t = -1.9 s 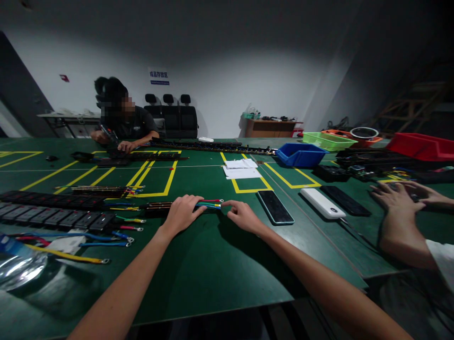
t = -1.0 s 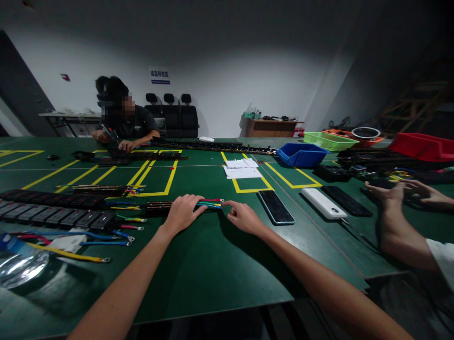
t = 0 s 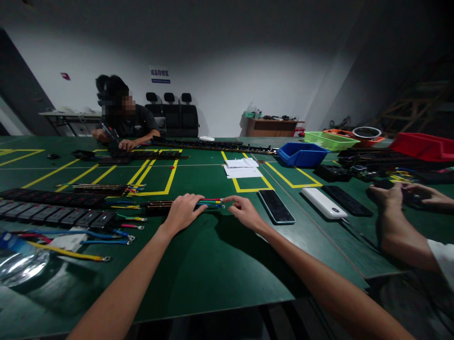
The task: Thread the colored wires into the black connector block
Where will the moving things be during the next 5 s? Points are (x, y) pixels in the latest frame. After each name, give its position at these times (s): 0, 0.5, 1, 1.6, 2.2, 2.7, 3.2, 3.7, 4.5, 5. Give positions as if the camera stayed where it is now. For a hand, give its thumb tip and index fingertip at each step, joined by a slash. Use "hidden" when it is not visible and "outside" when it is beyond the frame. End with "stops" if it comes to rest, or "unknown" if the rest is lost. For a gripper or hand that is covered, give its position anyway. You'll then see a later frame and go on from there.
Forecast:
right hand: (231, 209)/(222, 203) (230, 216)/(221, 206) (231, 211)/(222, 204) (230, 209)/(222, 202) (230, 209)/(222, 203) (229, 214)/(221, 206) (230, 209)/(225, 196) (224, 216)/(217, 193) (229, 212)/(222, 195) (232, 214)/(223, 203)

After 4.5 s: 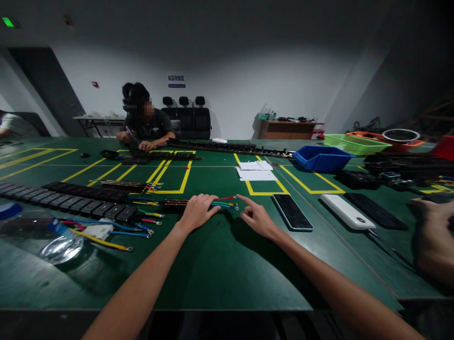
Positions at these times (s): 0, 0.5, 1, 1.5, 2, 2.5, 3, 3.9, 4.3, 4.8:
left hand: (220, 207)/(218, 199) (220, 207)/(218, 199) (220, 207)/(218, 199) (220, 207)/(218, 198) (220, 207)/(218, 198) (220, 207)/(218, 199) (218, 207)/(218, 199) (207, 209)/(206, 201) (212, 209)/(210, 201) (213, 210)/(211, 201)
right hand: (243, 214)/(236, 196) (246, 216)/(236, 204) (240, 214)/(234, 194) (245, 215)/(237, 202) (244, 215)/(234, 205) (246, 211)/(240, 207) (244, 211)/(236, 211) (245, 209)/(241, 213) (245, 201)/(243, 205) (246, 200)/(245, 206)

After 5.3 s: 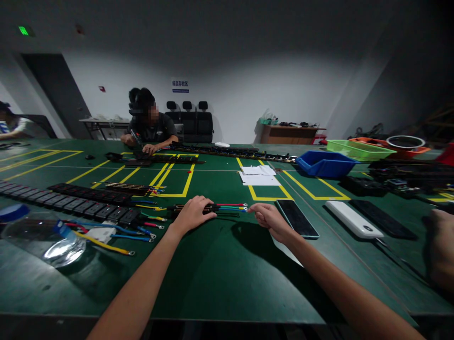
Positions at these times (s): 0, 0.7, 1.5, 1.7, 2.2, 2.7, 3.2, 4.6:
right hand: (250, 207)/(249, 212) (246, 213)/(244, 217) (246, 216)/(246, 225) (245, 217)/(246, 226) (245, 215)/(248, 225) (247, 209)/(243, 210) (246, 211)/(237, 209) (253, 207)/(251, 212)

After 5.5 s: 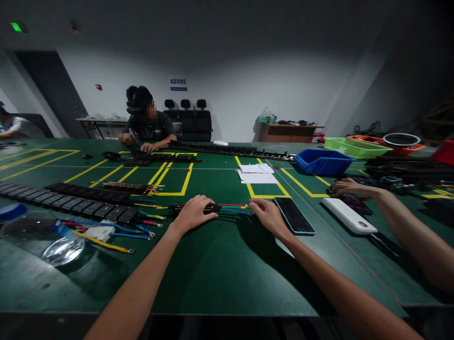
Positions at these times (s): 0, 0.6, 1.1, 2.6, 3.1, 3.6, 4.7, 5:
right hand: (250, 203)/(247, 202) (249, 205)/(244, 193) (252, 205)/(249, 208) (247, 207)/(250, 214) (247, 204)/(251, 213) (246, 208)/(250, 211) (247, 205)/(248, 207) (246, 205)/(247, 207)

